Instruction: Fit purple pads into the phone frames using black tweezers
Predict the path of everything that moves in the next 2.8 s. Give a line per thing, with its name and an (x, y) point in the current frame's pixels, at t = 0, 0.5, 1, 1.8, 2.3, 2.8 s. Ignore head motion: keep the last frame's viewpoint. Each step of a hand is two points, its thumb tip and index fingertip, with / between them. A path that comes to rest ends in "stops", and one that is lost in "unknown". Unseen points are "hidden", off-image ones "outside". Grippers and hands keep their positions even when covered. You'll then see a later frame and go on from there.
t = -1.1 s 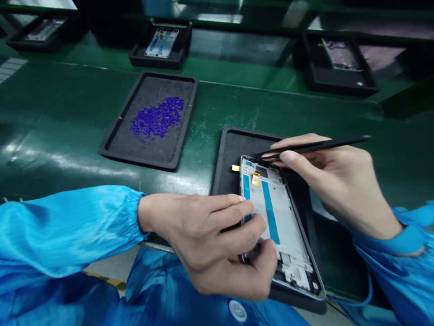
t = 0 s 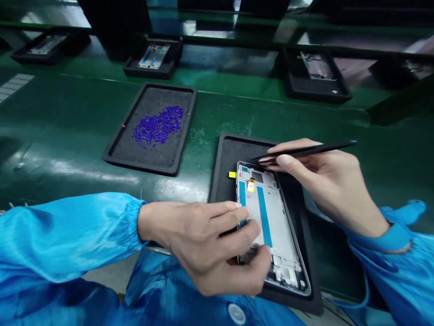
black tweezers: (304, 151) (311, 146) outside (417, 227) (375, 225) outside
silver phone frame with blue strips: (269, 225) (259, 218) (250, 190) (233, 62) (225, 61) (225, 61)
black foam tray: (263, 220) (263, 220) (260, 195) (235, 65) (225, 62) (225, 62)
black foam tray: (315, 75) (315, 75) (315, 75) (315, 75) (319, 65) (325, 98)
silver phone frame with blue strips: (317, 67) (317, 67) (317, 67) (317, 67) (321, 55) (327, 81)
left hand: (250, 274)/(260, 250) (248, 277)/(248, 243) (229, 238)/(216, 231) (221, 84)/(219, 75) (284, 97)/(288, 85) (280, 122)/(275, 113)
right hand: (274, 155)/(266, 157) (284, 147)/(276, 147) (421, 119)/(378, 122) (386, 215)/(344, 206) (347, 215)/(328, 208) outside/(432, 152)

